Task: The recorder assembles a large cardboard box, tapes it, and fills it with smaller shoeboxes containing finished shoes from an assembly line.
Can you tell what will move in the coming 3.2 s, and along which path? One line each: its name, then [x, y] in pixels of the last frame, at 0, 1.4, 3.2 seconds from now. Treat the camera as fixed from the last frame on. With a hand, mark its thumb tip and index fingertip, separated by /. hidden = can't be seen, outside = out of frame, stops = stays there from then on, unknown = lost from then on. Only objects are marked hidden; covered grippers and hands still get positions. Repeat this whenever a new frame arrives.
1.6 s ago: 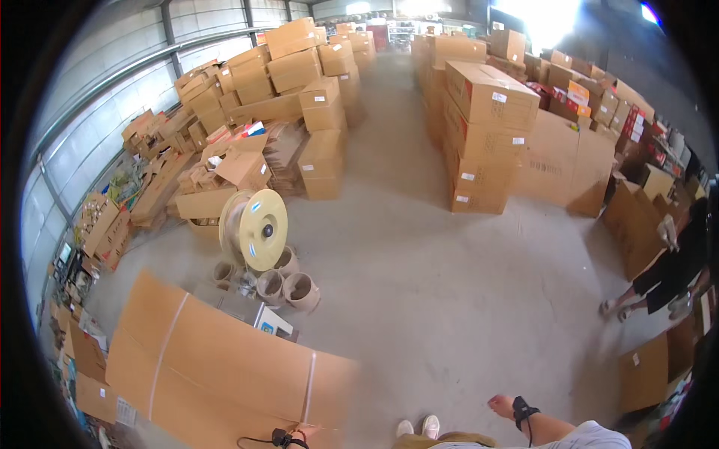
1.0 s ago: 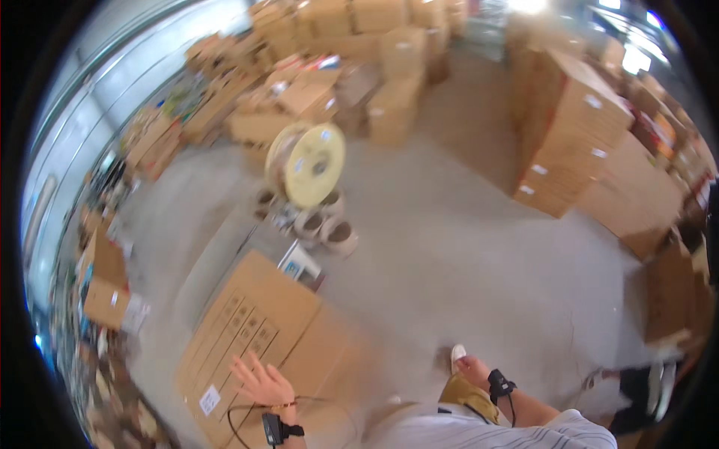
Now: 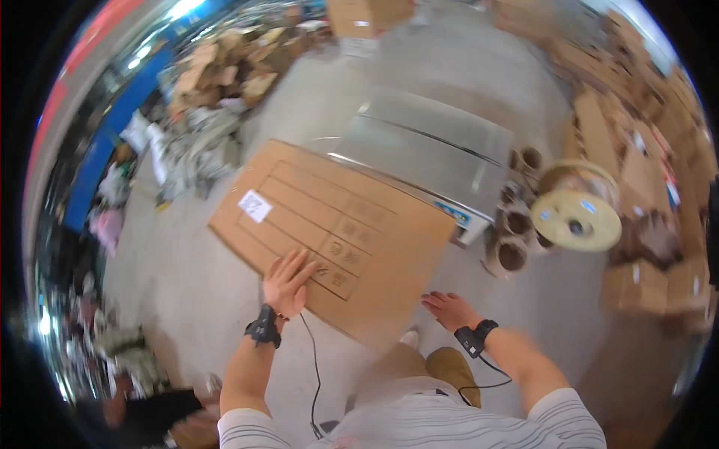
sealed brown carton with white label: [334, 239] [368, 304] [612, 428]
left hand: [304, 283]/[314, 264] [439, 369]/[419, 366] [679, 378]/[677, 378]
right hand: [437, 315]/[426, 302] [455, 322]/[438, 313] [618, 410]/[614, 409]

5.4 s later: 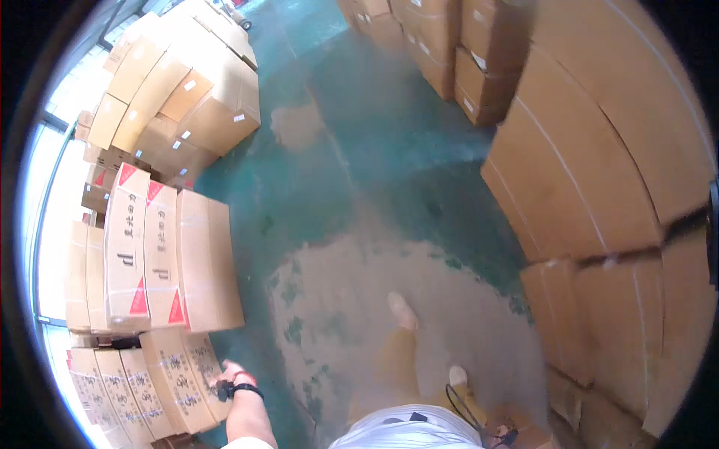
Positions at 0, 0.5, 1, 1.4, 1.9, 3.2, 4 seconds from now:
sealed brown carton with white label: [524, 433] [499, 317] [423, 148] [369, 74] [340, 35] [319, 2] outside
left hand: [226, 362]/[221, 369] [275, 78]/[282, 78] [215, 127]/[213, 136] [263, 25]/[265, 27] [223, 56]/[221, 60] outside/[258, 1] outside
right hand: [504, 406]/[502, 408] [449, 282]/[448, 285] [395, 144]/[395, 148] [352, 81]/[353, 84] [329, 44]/[329, 46] [310, 11]/[310, 13] outside

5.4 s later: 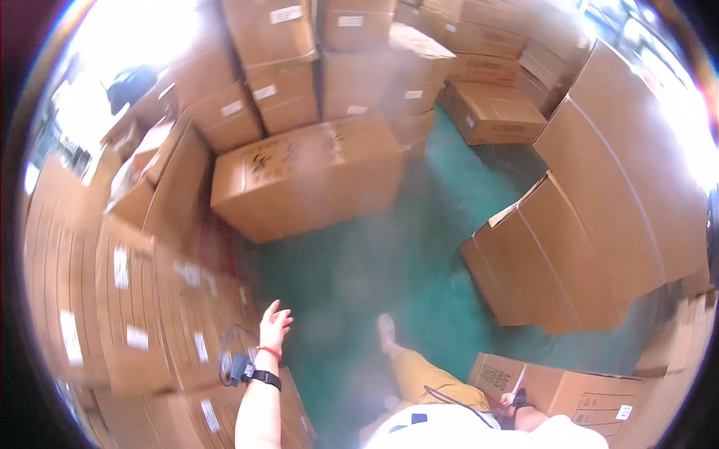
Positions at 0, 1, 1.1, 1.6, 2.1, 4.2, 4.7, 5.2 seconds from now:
sealed brown carton with white label: [556, 396] [484, 353] [486, 343] [486, 316] [490, 185] [412, 174] hidden hidden
left hand: [283, 316]/[276, 306] [436, 122]/[440, 125] [455, 121]/[459, 125] [506, 124]/[513, 132] [523, 129]/[532, 149] [513, 114]/[511, 118] [556, 99]/[557, 106] [526, 84]/[524, 83]
right hand: [500, 402]/[502, 401] [425, 297]/[426, 301] [441, 281]/[438, 288] [458, 248]/[466, 270] [436, 133]/[445, 148] [473, 136]/[466, 141] [537, 133]/[533, 138] [595, 162]/[592, 167]

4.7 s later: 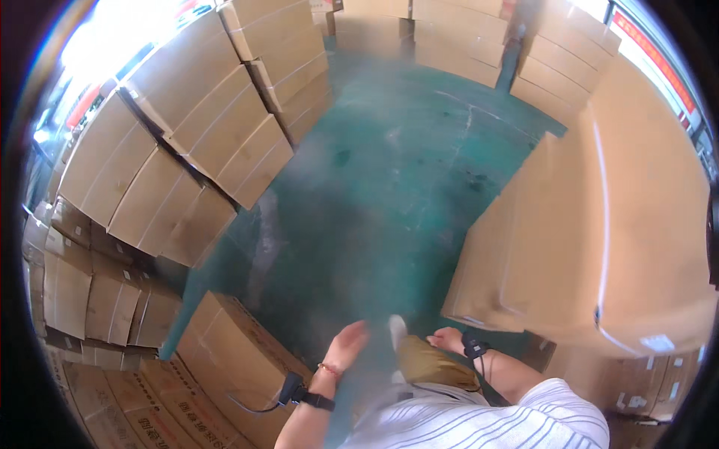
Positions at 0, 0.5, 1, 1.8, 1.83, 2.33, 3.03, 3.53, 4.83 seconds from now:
left hand: [362, 337]/[360, 325] [239, 345]/[235, 346] [281, 140]/[281, 142] [378, 33]/[379, 35] [379, 31]/[380, 31] [356, 15]/[357, 16] [290, 32]/[289, 34] [270, 40]/[269, 43] [218, 51]/[217, 53]
right hand: [430, 341]/[434, 341] [383, 206]/[390, 211] [434, 175]/[436, 181] [379, 41]/[380, 43] [378, 41]/[380, 42] [420, 54]/[423, 56] [329, 23]/[329, 24] [320, 25]/[324, 26] [231, 33]/[232, 34]

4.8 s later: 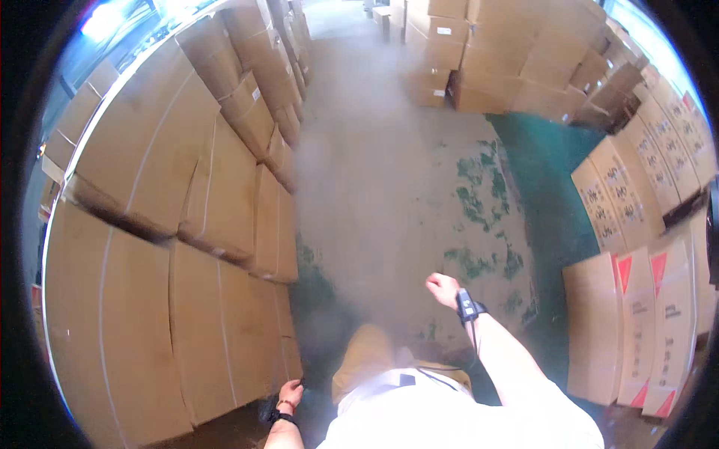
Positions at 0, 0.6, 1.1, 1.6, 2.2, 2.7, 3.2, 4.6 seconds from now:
left hand: [301, 386]/[298, 381] [322, 153]/[321, 153] [309, 133]/[307, 139] [335, 68]/[334, 71] [315, 53]/[318, 56] [333, 26]/[333, 27] [325, 21]/[324, 23] [315, 14]/[315, 15]
right hand: [429, 284]/[429, 283] [496, 244]/[498, 249] [406, 79]/[408, 82] [436, 92]/[438, 94] [370, 21]/[370, 23] [402, 34]/[403, 36] [375, 15]/[376, 16] outside

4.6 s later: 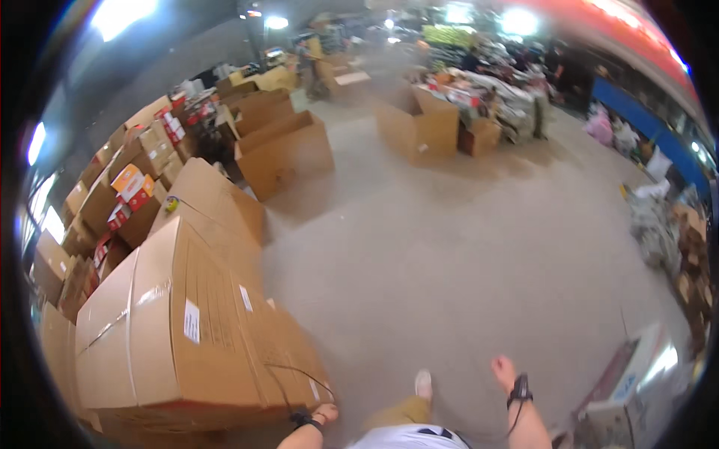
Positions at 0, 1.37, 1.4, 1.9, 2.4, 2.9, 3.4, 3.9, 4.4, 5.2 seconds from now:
blue and orange tape dispenser: [171, 204] [171, 204] [171, 204] [171, 204] [171, 204] [197, 171] [221, 162] [243, 156] [256, 153] [311, 138]
large foldable cardboard box: [222, 224] [222, 224] [222, 224] [222, 224] [222, 224] [222, 224] [222, 224] [221, 215] [244, 205] [288, 199]
left hand: [336, 409]/[335, 411] [292, 220]/[291, 222] [287, 213]/[286, 215] [236, 188]/[234, 191] [190, 201]/[183, 205] [206, 179]/[199, 179] [191, 203]/[182, 203] [210, 188]/[204, 190] [236, 173]/[224, 174] [245, 207]/[241, 212]
right hand: [493, 363]/[493, 364] [381, 185]/[383, 188] [382, 182]/[385, 185] [309, 165]/[312, 167] [241, 167]/[242, 169] [211, 175]/[211, 178] [229, 164]/[234, 163] [247, 163]/[249, 166] [249, 166]/[257, 164] [311, 145]/[309, 145]

